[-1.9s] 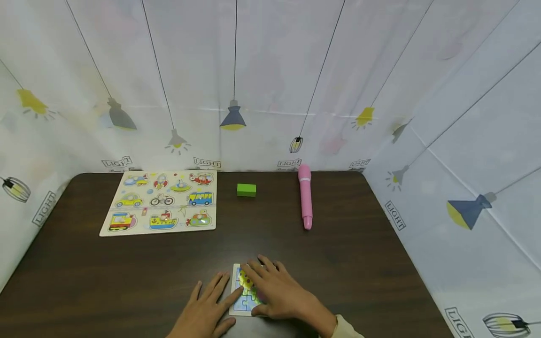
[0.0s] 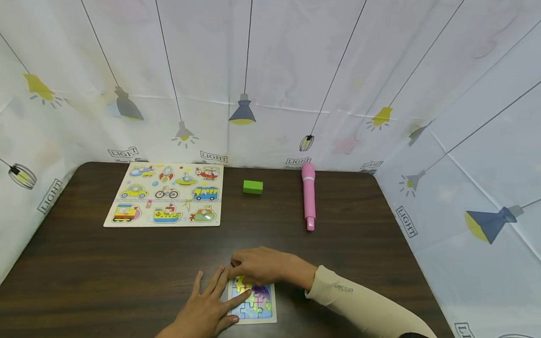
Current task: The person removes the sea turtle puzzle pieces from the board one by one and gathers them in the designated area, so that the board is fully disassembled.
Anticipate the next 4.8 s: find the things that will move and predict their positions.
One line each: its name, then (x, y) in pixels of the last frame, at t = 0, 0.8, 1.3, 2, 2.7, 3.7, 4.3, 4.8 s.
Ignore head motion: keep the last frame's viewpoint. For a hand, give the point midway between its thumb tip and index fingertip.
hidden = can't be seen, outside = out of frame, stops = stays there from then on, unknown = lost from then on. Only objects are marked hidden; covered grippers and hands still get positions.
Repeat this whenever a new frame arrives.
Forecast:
yellow and blue corner jigsaw piece: (239, 283) (239, 282) (240, 276) (272, 257) hidden (272, 256) stops
blue and yellow edge jigsaw piece with two tabs: hidden hidden (252, 281) (252, 281) (252, 281) (295, 257) stops
right hand: (246, 278) (245, 277) (251, 269) (279, 249) (259, 277) (301, 252) (302, 250) (269, 276)

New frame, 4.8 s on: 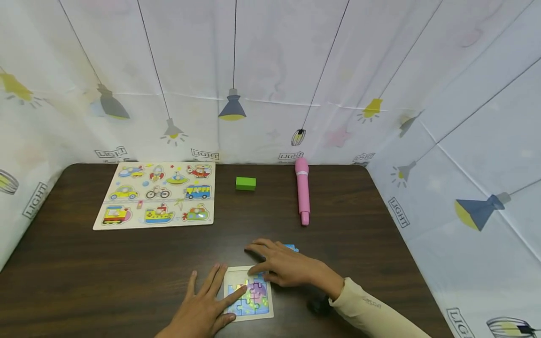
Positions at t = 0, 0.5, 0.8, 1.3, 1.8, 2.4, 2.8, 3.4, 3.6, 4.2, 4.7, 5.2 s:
small square wooden puzzle board: (249, 293) (249, 293) (249, 293) (249, 293) (249, 293) (249, 293) (249, 293) (249, 293) (249, 293) (249, 293) (229, 294) (230, 293)
blue corner jigsaw piece with purple tab: (260, 278) (260, 276) (261, 278) (309, 253) (306, 250) stops
blue and yellow-green edge jigsaw piece: (234, 291) (234, 291) (234, 291) (234, 291) (234, 291) (234, 291) (234, 290) (234, 292) (234, 290) (263, 257) (268, 274) (268, 274)
green, yellow and purple jigsaw piece: (249, 293) (249, 293) (249, 293) (249, 293) (249, 293) (249, 293) (249, 293) (249, 293) (249, 293) (249, 293) (230, 292) (230, 291)
purple edge jigsaw piece: (260, 291) (260, 291) (260, 291) (260, 291) (260, 291) (260, 291) (260, 291) (260, 291) (260, 291) (260, 291) (242, 291) (241, 291)
plain blue corner jigsaw piece: (235, 310) (235, 310) (235, 310) (235, 310) (235, 310) (235, 310) (235, 310) (235, 310) (235, 310) (235, 310) (216, 314) (214, 308)
blue edge jigsaw piece with green patch: (249, 309) (249, 309) (249, 309) (249, 309) (249, 309) (249, 309) (249, 309) (249, 309) (249, 309) (249, 309) (230, 310) (230, 311)
blue, green and pink corner jigsaw piece: (262, 306) (262, 306) (262, 306) (262, 306) (262, 306) (262, 306) (262, 306) (262, 306) (262, 306) (262, 306) (243, 307) (243, 308)
right hand: (264, 272) (265, 271) (273, 274) (313, 243) (310, 242) (245, 281) (245, 279) (243, 281) (243, 282) (271, 253) (274, 269) (246, 278)

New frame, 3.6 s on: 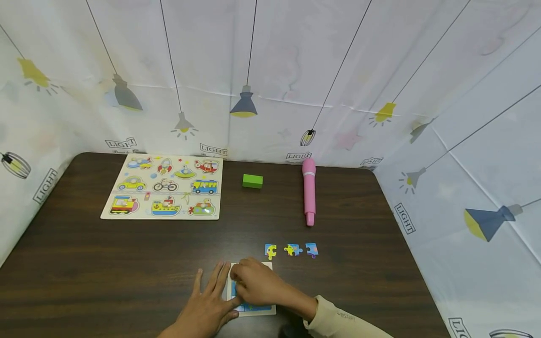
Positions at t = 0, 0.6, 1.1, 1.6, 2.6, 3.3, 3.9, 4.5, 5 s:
small square wooden puzzle board: (251, 288) (251, 288) (232, 290) stops
blue and yellow-green edge jigsaw piece: (237, 286) (268, 255) (271, 273) stops
green, yellow and purple jigsaw piece: (252, 289) (252, 289) (233, 288) (233, 287) (232, 289) (296, 273) stops
purple edge jigsaw piece: (263, 288) (263, 288) (245, 287) stops
plain blue corner jigsaw piece: (238, 306) (238, 306) (220, 309) (218, 303) stops
blue edge jigsaw piece with green patch: (251, 307) (251, 307) (232, 306) stops
blue, green and pink corner jigsaw piece: (265, 307) (265, 307) (245, 304) stops
left hand: (255, 298) (255, 299) (238, 300) (239, 299) (238, 307) stops
right hand: (246, 279) (276, 252) (277, 268) (250, 275) (240, 283) (304, 268) (295, 265) (251, 283) (253, 285)

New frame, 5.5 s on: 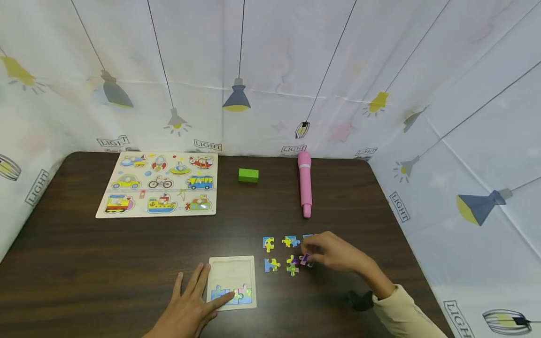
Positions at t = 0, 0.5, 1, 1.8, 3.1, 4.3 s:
plain blue corner jigsaw piece: (217, 295) (217, 295) (217, 295) (216, 295) (274, 293) (276, 290)
left hand: (238, 299) (238, 299) (238, 299) (235, 299) (238, 299) (227, 289)
right hand: (312, 256) (317, 258) (250, 275) (228, 284) (278, 279) (245, 292)

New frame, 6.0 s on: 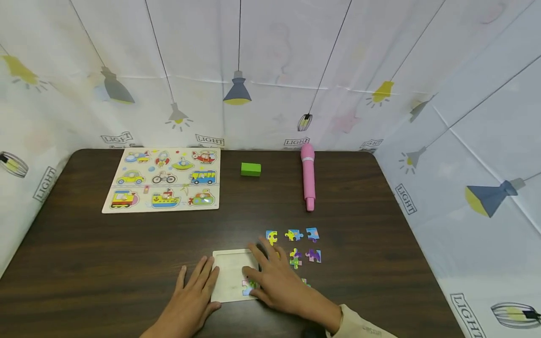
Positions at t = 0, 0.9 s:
blue, green and pink corner jigsaw piece: (249, 287) (284, 270)
right hand: (258, 281) (292, 268)

